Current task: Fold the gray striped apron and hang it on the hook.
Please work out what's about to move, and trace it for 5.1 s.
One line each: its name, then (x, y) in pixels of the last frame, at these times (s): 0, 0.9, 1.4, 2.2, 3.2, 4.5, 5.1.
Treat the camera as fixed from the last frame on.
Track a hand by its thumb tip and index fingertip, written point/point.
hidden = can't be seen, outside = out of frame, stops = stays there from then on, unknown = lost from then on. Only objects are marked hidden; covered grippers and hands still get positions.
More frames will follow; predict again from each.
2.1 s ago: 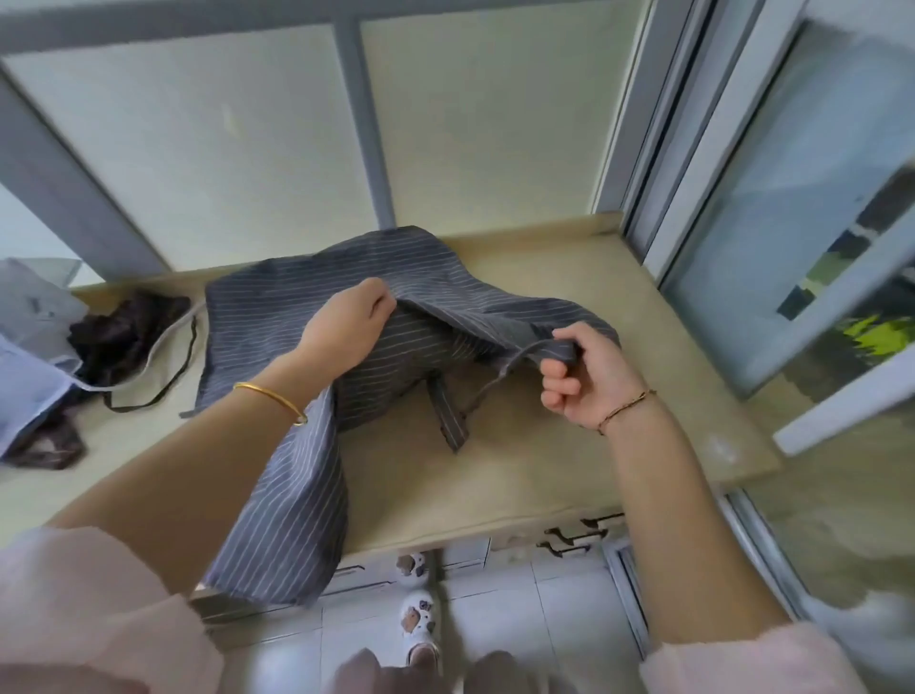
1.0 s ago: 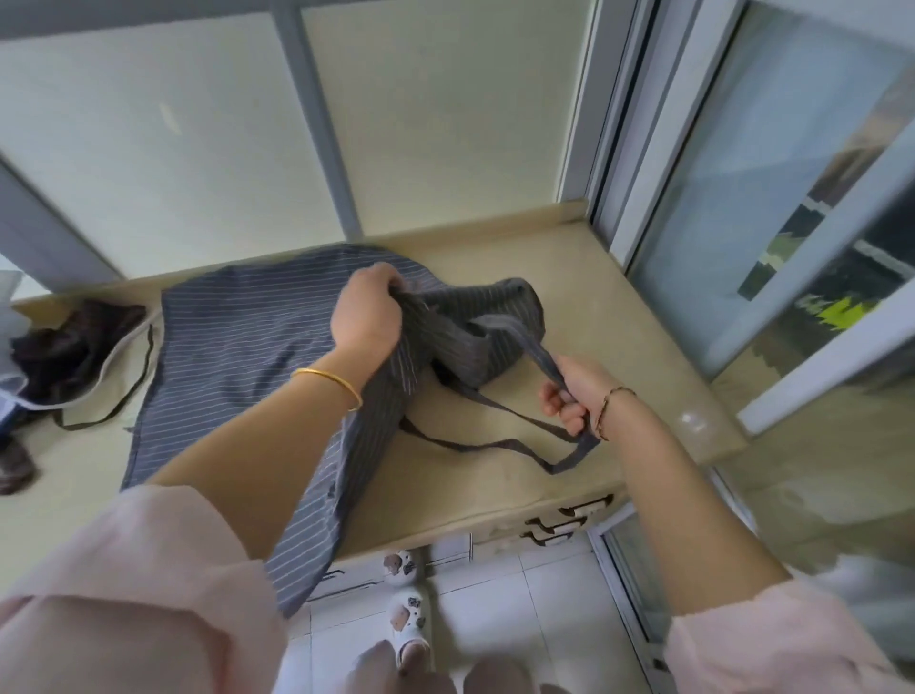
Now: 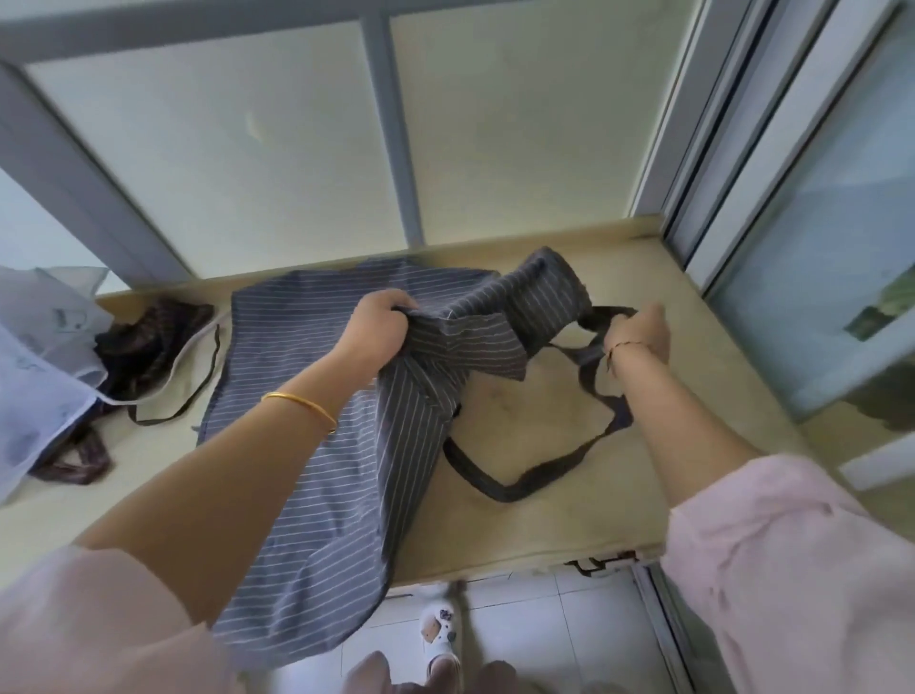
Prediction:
gray striped apron: (379, 401) (410, 407) (426, 395) (424, 416) (414, 423) (424, 440) (419, 367)
left hand: (389, 321)/(420, 318) (479, 435)/(473, 396) (436, 402)/(420, 378) (444, 489)/(450, 473) (495, 519)/(459, 415) (236, 531)/(255, 529) (298, 327)/(300, 302)
right hand: (635, 314)/(640, 316) (651, 443)/(701, 442) (767, 351)/(761, 359) (567, 476)/(561, 432) (541, 369)/(548, 401) (551, 471)/(564, 471) (467, 293)/(484, 279)

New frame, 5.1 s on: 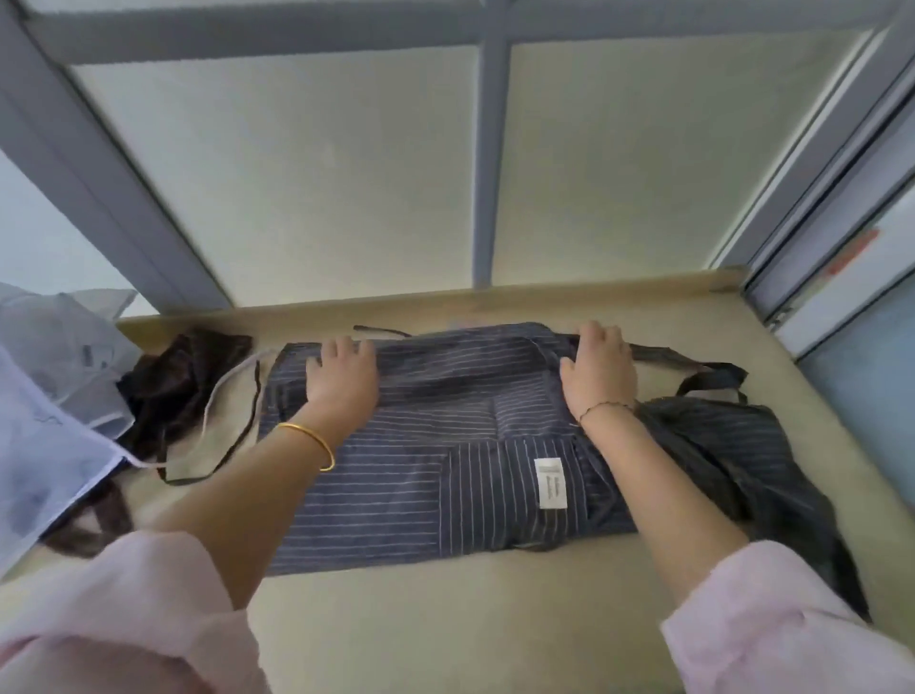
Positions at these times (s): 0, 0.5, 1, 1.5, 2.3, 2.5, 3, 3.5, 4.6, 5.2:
gray striped apron: (500, 436) (490, 433) (488, 435) (491, 443) (483, 442) (489, 442) (479, 423) (473, 427) (423, 487) (418, 488)
left hand: (362, 379)/(362, 348) (427, 399)/(420, 359) (447, 339)/(434, 318) (461, 360)/(464, 352) (375, 364)/(361, 348) (357, 384)/(343, 374) (307, 319)/(311, 300) (288, 413)/(255, 420) (195, 494)/(193, 492) (499, 396)/(494, 373)
right hand: (562, 357)/(580, 340) (547, 397)/(549, 403) (554, 319)/(543, 312) (521, 339)/(525, 333) (501, 337)/(509, 322) (512, 356)/(514, 334) (502, 318)/(506, 311) (454, 397)/(450, 380) (454, 470)/(474, 466) (528, 449)/(540, 413)

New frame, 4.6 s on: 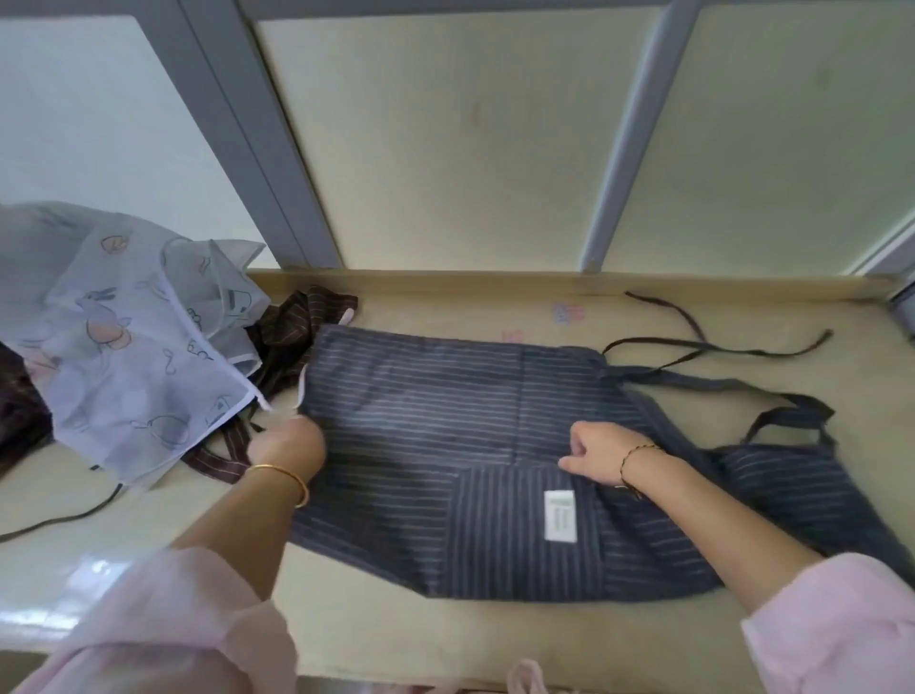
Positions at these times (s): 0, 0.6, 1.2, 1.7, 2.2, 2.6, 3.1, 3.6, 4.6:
gray striped apron: (522, 465) (517, 466) (510, 456) (544, 463) (567, 469) (560, 485) (539, 497) (586, 505) (620, 528)
left hand: (308, 439)/(303, 437) (607, 385)/(602, 361) (594, 371)/(585, 349) (725, 476)/(749, 426) (636, 380)/(654, 394) (636, 438)/(674, 450) (776, 558)/(776, 522) (811, 526)/(806, 523) (781, 495)/(771, 471)
right hand: (557, 454)/(576, 452) (636, 444)/(651, 408) (790, 437)/(782, 446) (778, 411)/(775, 424) (832, 494)/(840, 490) outside/(909, 265) (845, 463)/(890, 444) (887, 498)/(891, 512) outside

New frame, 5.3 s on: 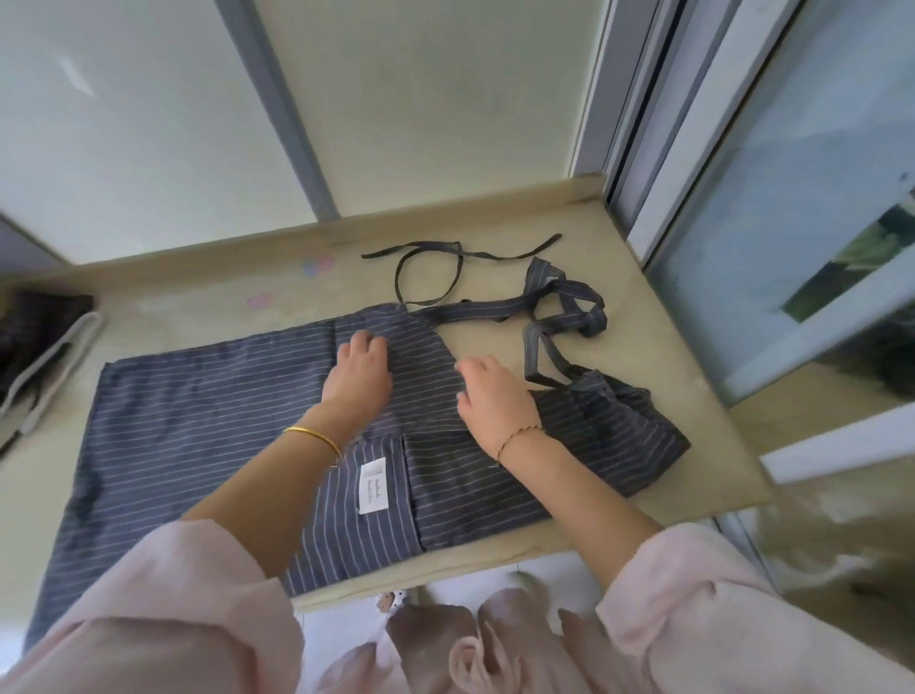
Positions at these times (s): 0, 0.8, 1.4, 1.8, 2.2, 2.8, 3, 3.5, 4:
gray striped apron: (343, 451) (347, 439) (352, 438) (351, 448) (350, 443) (337, 428) (317, 398) (306, 400) (306, 400)
left hand: (383, 366)/(380, 336) (370, 306)/(360, 308) (296, 306)/(296, 317) (231, 340)/(219, 352) (224, 338)/(209, 347) (190, 336)/(173, 342) (164, 310)/(147, 300) (272, 377)/(282, 350) (264, 344)/(252, 313)
right hand: (460, 384)/(459, 364) (464, 361)/(468, 361) (360, 352)/(354, 325) (355, 343)/(361, 315) (335, 335)/(332, 319) (326, 305)/(331, 305) (312, 278)/(314, 266) (305, 378)/(314, 359) (332, 371)/(325, 345)

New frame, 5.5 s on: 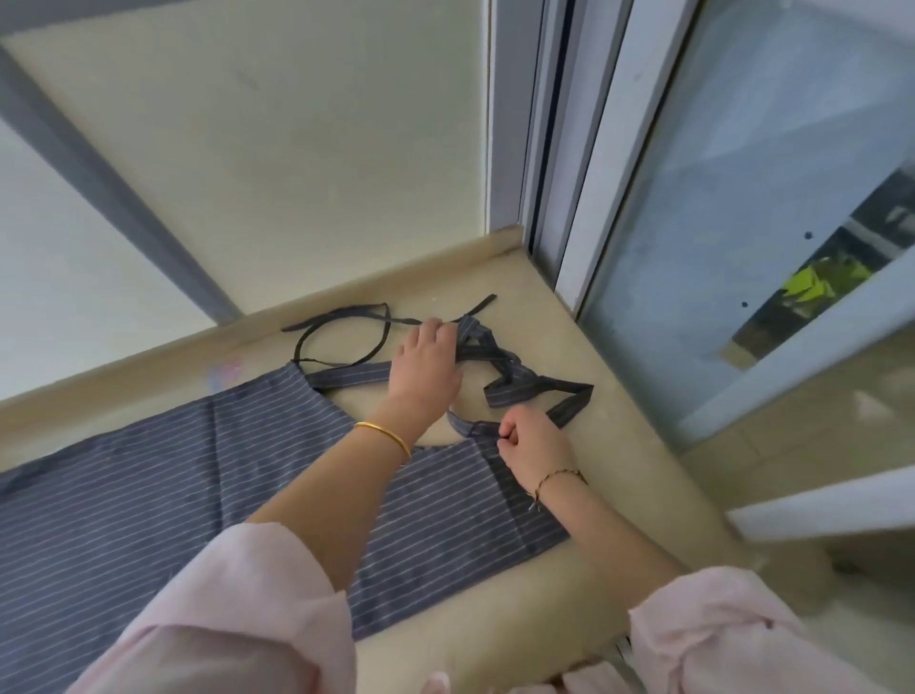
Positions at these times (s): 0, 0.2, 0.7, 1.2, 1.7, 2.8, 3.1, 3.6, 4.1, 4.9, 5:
gray striped apron: (236, 544) (235, 532) (239, 534) (219, 553) (210, 569) (231, 552) (228, 551) (225, 551) stops
left hand: (453, 361)/(452, 317) (468, 365)/(491, 318) (411, 224)/(410, 216) (348, 235)/(374, 222) (353, 268)/(371, 261) (310, 464)/(311, 445) (294, 481)/(284, 425) (444, 515)/(436, 487) (452, 433)/(465, 428) (418, 393)/(442, 383) (421, 395)/(444, 387)
right hand: (501, 433)/(502, 431) (499, 431)/(504, 428) (485, 433)/(501, 421) (487, 441)/(500, 424) (397, 359)/(451, 297) (436, 518)/(411, 483) (468, 510)/(450, 499) (551, 483)/(540, 476) (597, 432)/(582, 425) (555, 437)/(533, 419) (551, 445)/(531, 418)

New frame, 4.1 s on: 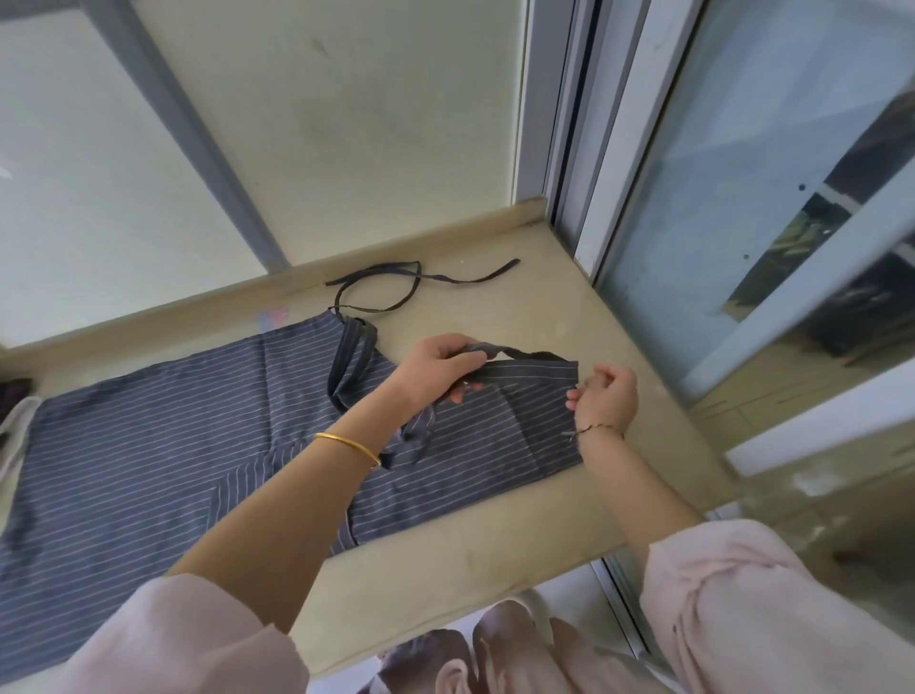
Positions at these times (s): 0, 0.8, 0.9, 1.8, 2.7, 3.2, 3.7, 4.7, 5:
left hand: (479, 359)/(489, 358) (450, 325)/(470, 319) (452, 327)/(472, 323) (450, 447)/(448, 441) (478, 400)/(456, 427) (467, 439)/(445, 429) (371, 433)/(351, 410) (351, 353)/(350, 330) (352, 358)/(358, 320)
right hand: (607, 375)/(594, 370) (568, 377)/(550, 359) (565, 382)/(547, 358) (568, 367)/(576, 366) (564, 408)/(564, 395) (565, 390)/(566, 379) (456, 422)/(463, 405) (330, 431)/(328, 408) (329, 431)/(344, 416)

